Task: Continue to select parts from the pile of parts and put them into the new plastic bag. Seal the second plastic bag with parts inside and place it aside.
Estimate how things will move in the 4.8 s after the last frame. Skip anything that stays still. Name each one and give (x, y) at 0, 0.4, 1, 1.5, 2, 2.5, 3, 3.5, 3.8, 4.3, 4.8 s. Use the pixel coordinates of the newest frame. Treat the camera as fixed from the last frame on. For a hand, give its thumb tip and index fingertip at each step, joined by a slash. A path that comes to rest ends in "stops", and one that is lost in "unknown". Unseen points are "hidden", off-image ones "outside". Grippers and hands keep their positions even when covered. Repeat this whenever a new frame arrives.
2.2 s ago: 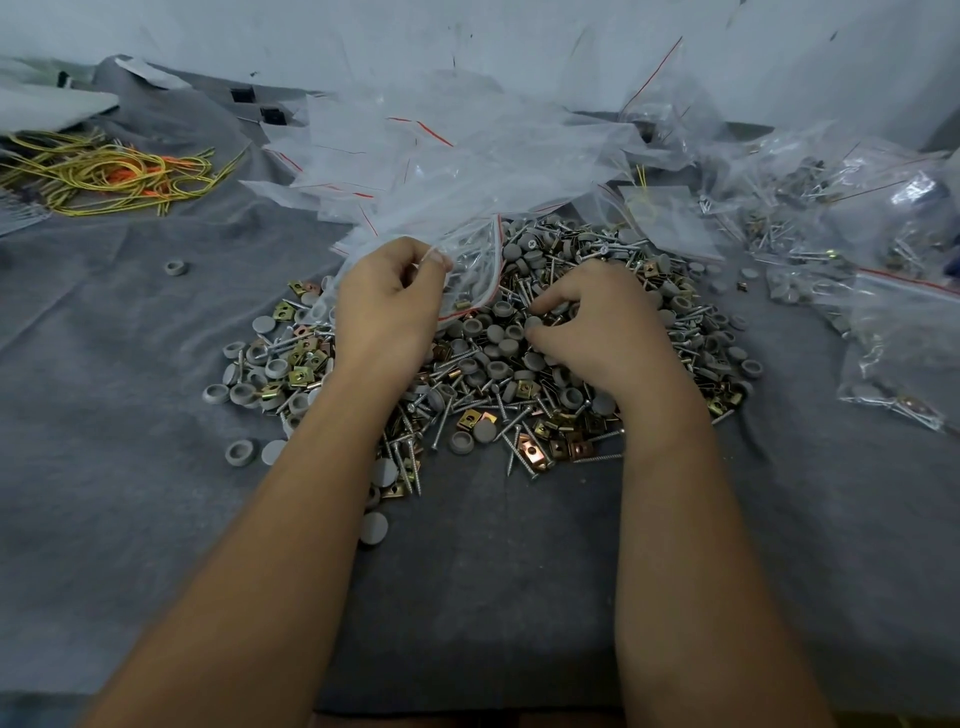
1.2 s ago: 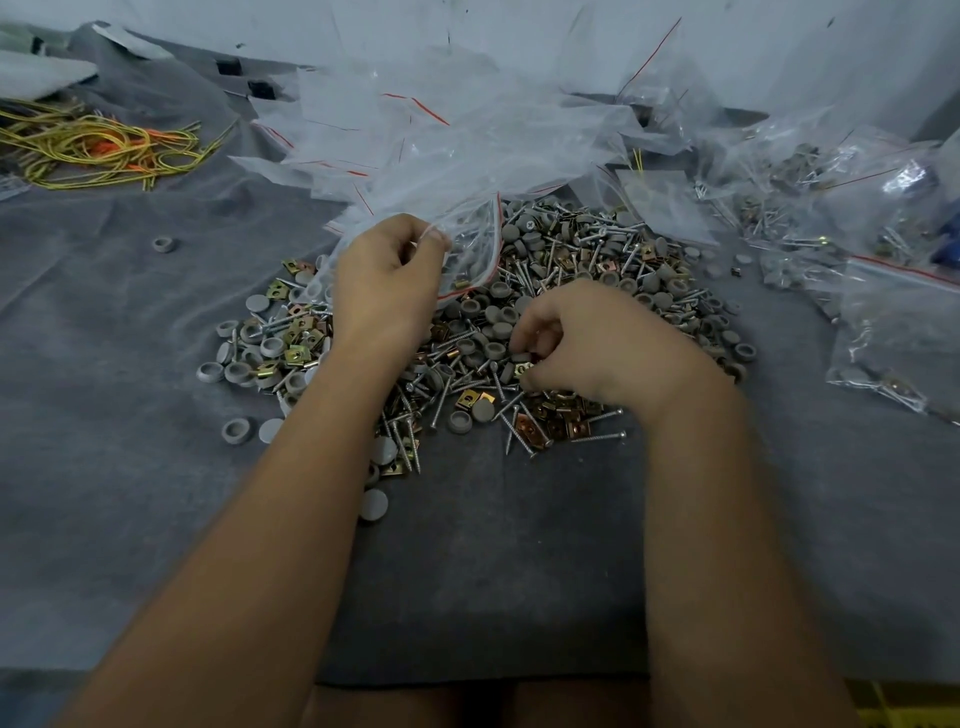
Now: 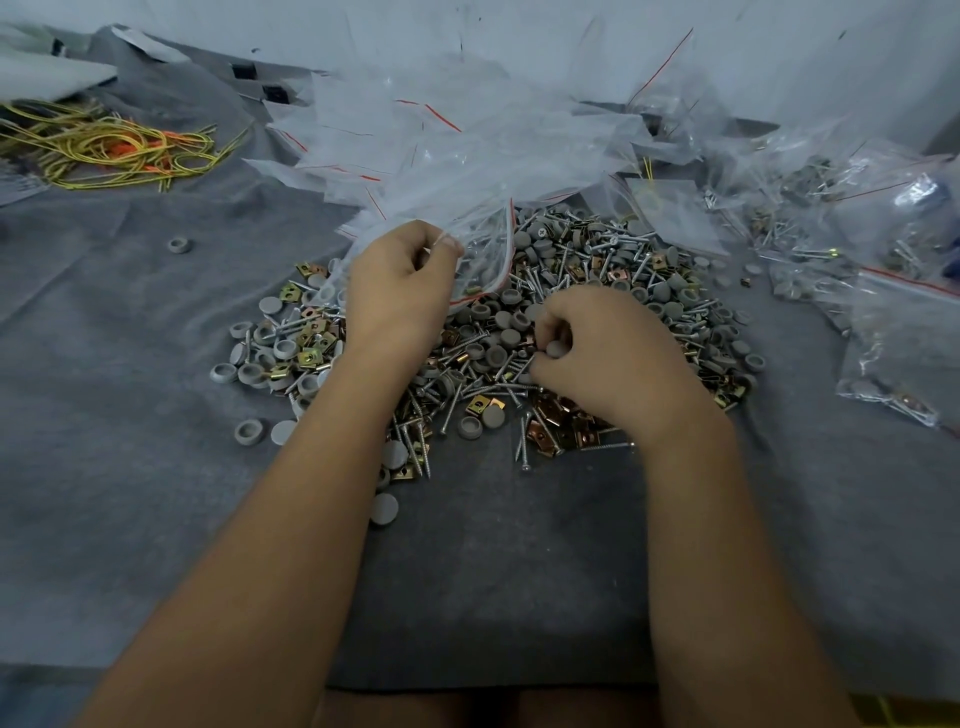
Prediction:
clear zip bag with red stripe: (465, 249) (466, 250) (470, 251) (469, 251) (497, 270) (512, 256) (507, 257) (484, 276) (488, 271) (496, 278) (509, 289)
left hand: (444, 235)/(457, 258) (447, 236)/(462, 259) (451, 234)/(462, 252) (450, 231)/(462, 251) (503, 248)/(512, 260) (499, 234)/(501, 213) (469, 190)/(468, 202) (419, 207)/(449, 226) (403, 184)/(436, 182) (453, 194)/(450, 237) (483, 209)/(491, 242)
right hand: (537, 360)/(539, 357) (535, 265)/(519, 228) (546, 258)/(538, 245) (542, 233)/(539, 220) (509, 267)/(514, 189) (545, 232)/(566, 216) (578, 197)/(574, 208) (544, 234)/(551, 235) (557, 232)/(558, 224) (549, 240)/(555, 234) (534, 244)/(551, 234)

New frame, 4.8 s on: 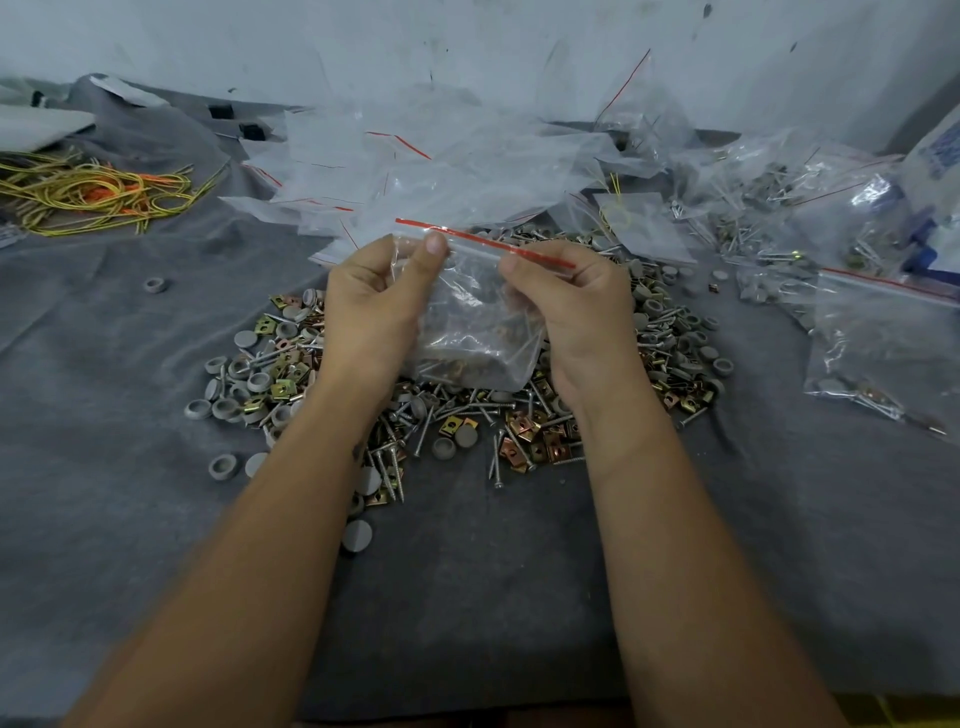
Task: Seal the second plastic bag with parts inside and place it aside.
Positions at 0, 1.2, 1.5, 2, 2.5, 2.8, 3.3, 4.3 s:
clear zip bag with red stripe: (473, 311) (481, 336) (482, 337) (485, 348) (492, 352) (490, 353) (498, 364) (479, 354)
left hand: (441, 236)/(451, 267) (466, 288)/(482, 293) (463, 290)/(482, 293) (481, 306)/(494, 326) (491, 314)/(495, 319) (481, 306)/(486, 305) (494, 311)/(490, 319) (471, 283)/(468, 308)
right hand: (494, 266)/(508, 257) (499, 296)/(493, 292) (499, 295)/(492, 291) (492, 302)/(483, 297) (492, 295)/(482, 293) (491, 291)/(478, 289) (492, 289)/(485, 291) (478, 290)/(473, 299)

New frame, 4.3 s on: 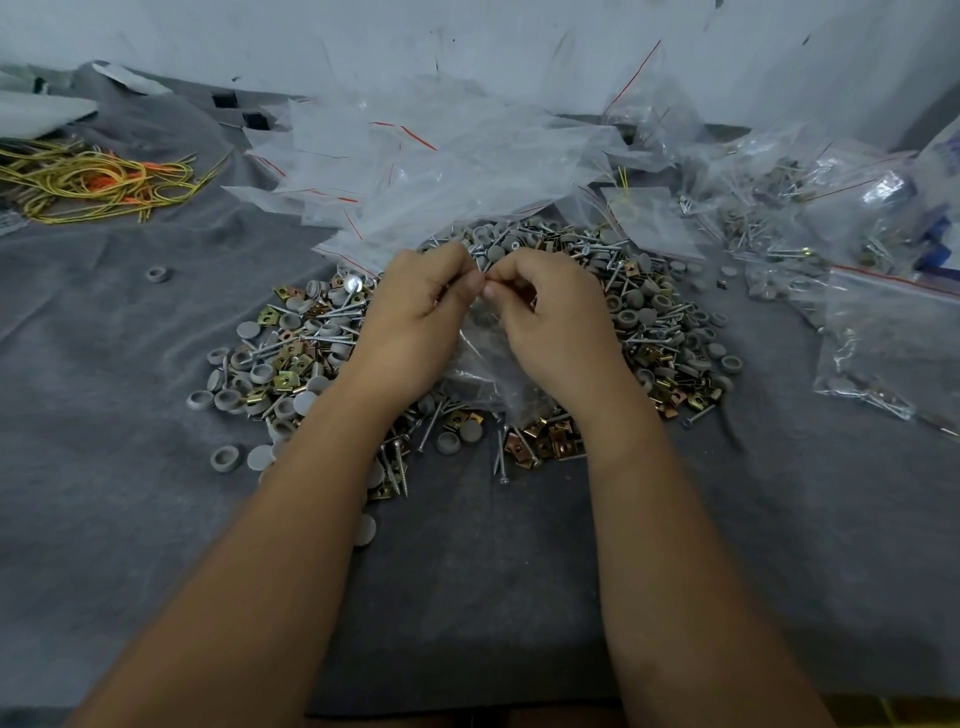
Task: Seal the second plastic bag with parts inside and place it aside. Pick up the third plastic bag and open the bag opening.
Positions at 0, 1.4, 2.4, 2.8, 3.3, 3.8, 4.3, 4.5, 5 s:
clear zip bag with red stripe: (485, 348) (509, 210) (899, 356) (865, 358) stops
clear zip bag with red stripe: hidden hidden hidden (413, 219) (419, 213) (411, 228) (442, 211) (476, 210) (496, 211)
left hand: (477, 275)/(475, 301) (452, 208)/(451, 210) (781, 351)/(799, 329) (526, 256)/(542, 226) (414, 261)/(412, 237) (338, 210)/(387, 197) (499, 284)/(490, 243) (489, 284)/(484, 251) (455, 270)/(459, 252)
right hand: (484, 283)/(479, 292) (547, 221)/(524, 243) (853, 302)/outside (580, 246)/(599, 209) (541, 277)/(523, 267) (427, 281)/(438, 216) (503, 257)/(501, 256) (481, 271)/(487, 254) (539, 257)/(548, 263)

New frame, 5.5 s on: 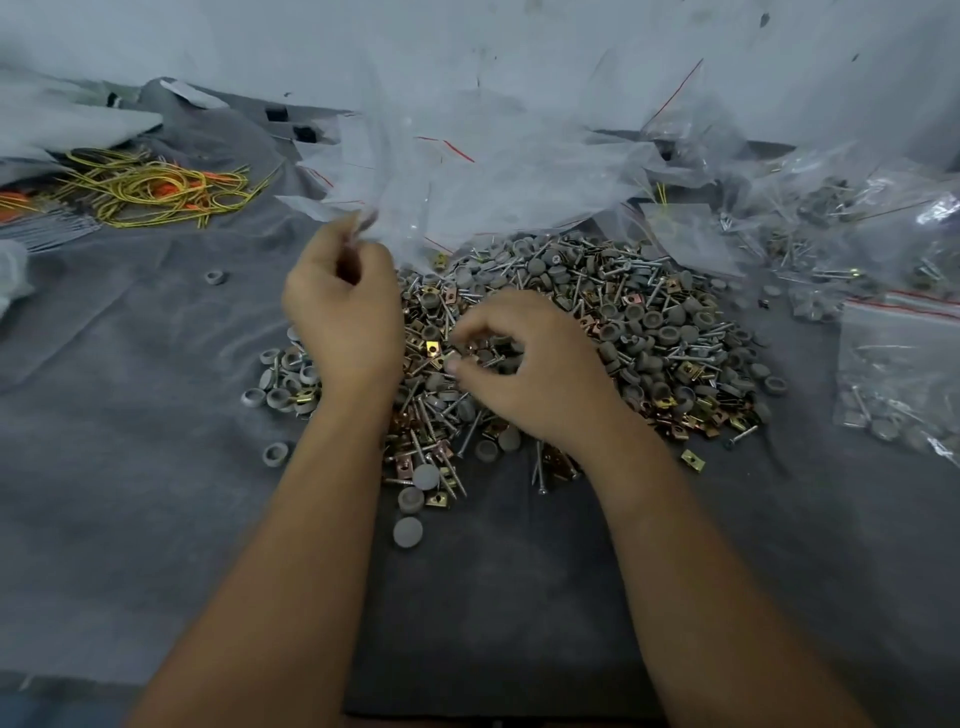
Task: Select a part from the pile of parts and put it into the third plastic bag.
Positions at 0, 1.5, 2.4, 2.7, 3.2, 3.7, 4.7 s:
clear zip bag with red stripe: (387, 195) (471, 263) (433, 271) (435, 271) (448, 274) (471, 283) (428, 255)
long silver screw: hidden hidden hidden (488, 363) (508, 320) hidden hidden
left hand: (359, 246)/(372, 206) (475, 271)/(481, 284) (443, 274)/(441, 290) (441, 274)/(443, 284) (454, 280)/(455, 274) (508, 303)/(505, 300) (422, 261)/(428, 252)
right hand: (441, 362)/(447, 337) (534, 291)/(530, 290) (522, 315)/(502, 309) (496, 356)/(481, 348) (521, 325)/(519, 322) (523, 314)/(530, 310) (541, 306)/(517, 300)

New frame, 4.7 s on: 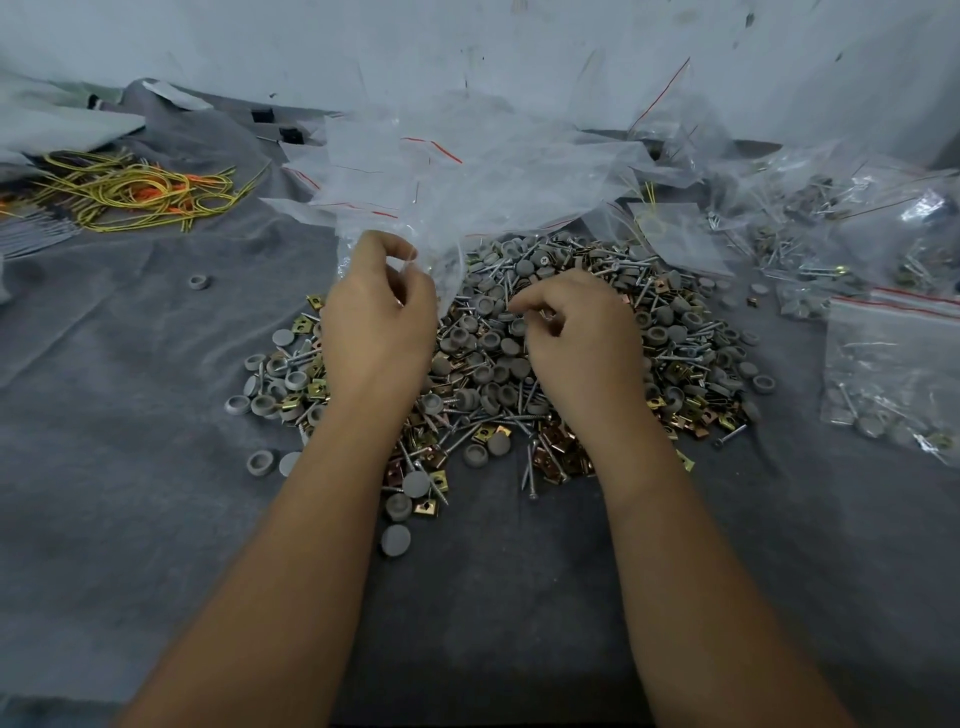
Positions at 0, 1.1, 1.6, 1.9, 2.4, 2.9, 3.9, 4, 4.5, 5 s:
clear zip bag with red stripe: (413, 258) (425, 279) (451, 285) (458, 281) (424, 267) (429, 276) (436, 281) (437, 281) (449, 285) (456, 283)
long silver screw: hidden (480, 300) (497, 314) hidden hidden hidden hidden hidden hidden hidden
long silver screw: hidden hidden hidden hidden hidden hidden (479, 345) (478, 342) (480, 300) hidden
left hand: (407, 264)/(413, 255) (439, 290)/(446, 285) (483, 303)/(487, 294) (495, 300)/(502, 297) (406, 275)/(421, 268) (423, 275)/(435, 278) (428, 284)/(442, 283) (429, 284)/(443, 283) (459, 293)/(467, 295) (482, 296)/(497, 292)
right hand: (529, 308)/(505, 302) (511, 306)/(502, 299) (512, 317)/(513, 309) (507, 309)/(504, 305) (541, 290)/(529, 284) (473, 382)/(444, 371) (484, 344)/(472, 336) (490, 337)/(475, 329) (509, 302)/(490, 284) (498, 316)/(475, 304)

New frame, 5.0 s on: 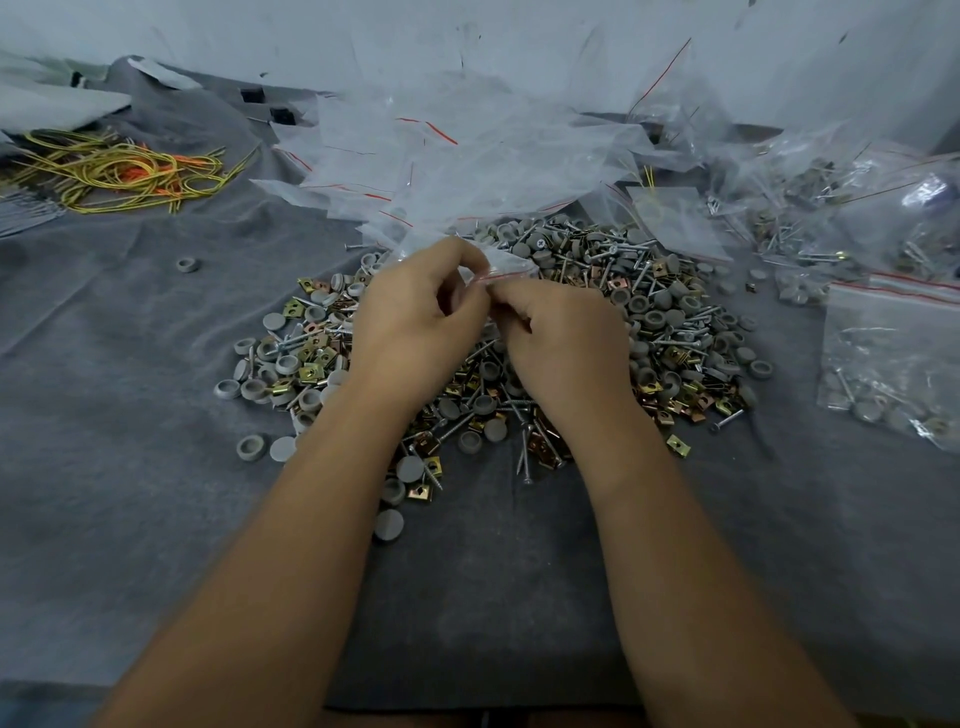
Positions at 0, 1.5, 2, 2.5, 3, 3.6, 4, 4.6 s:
clear zip bag with red stripe: (450, 264) (419, 276) (430, 275) (447, 267) (461, 262) (410, 230) (434, 274) (435, 275)
long silver screw: hidden (479, 356) (496, 295) hidden hidden hidden hidden hidden
left hand: (477, 277)/(493, 274) (446, 280)/(452, 290) (460, 285)/(470, 294) (483, 284)/(495, 289) (474, 261)/(483, 276) (372, 213)/(389, 217) (422, 266)/(432, 275) (423, 269)/(433, 280)
right hand: (493, 298)/(470, 286) (486, 353)/(475, 347) (506, 297)/(498, 292) (496, 296)/(496, 288) (482, 288)/(476, 280) (521, 276)/(506, 236) (472, 350)/(464, 341) (458, 364)/(458, 354)

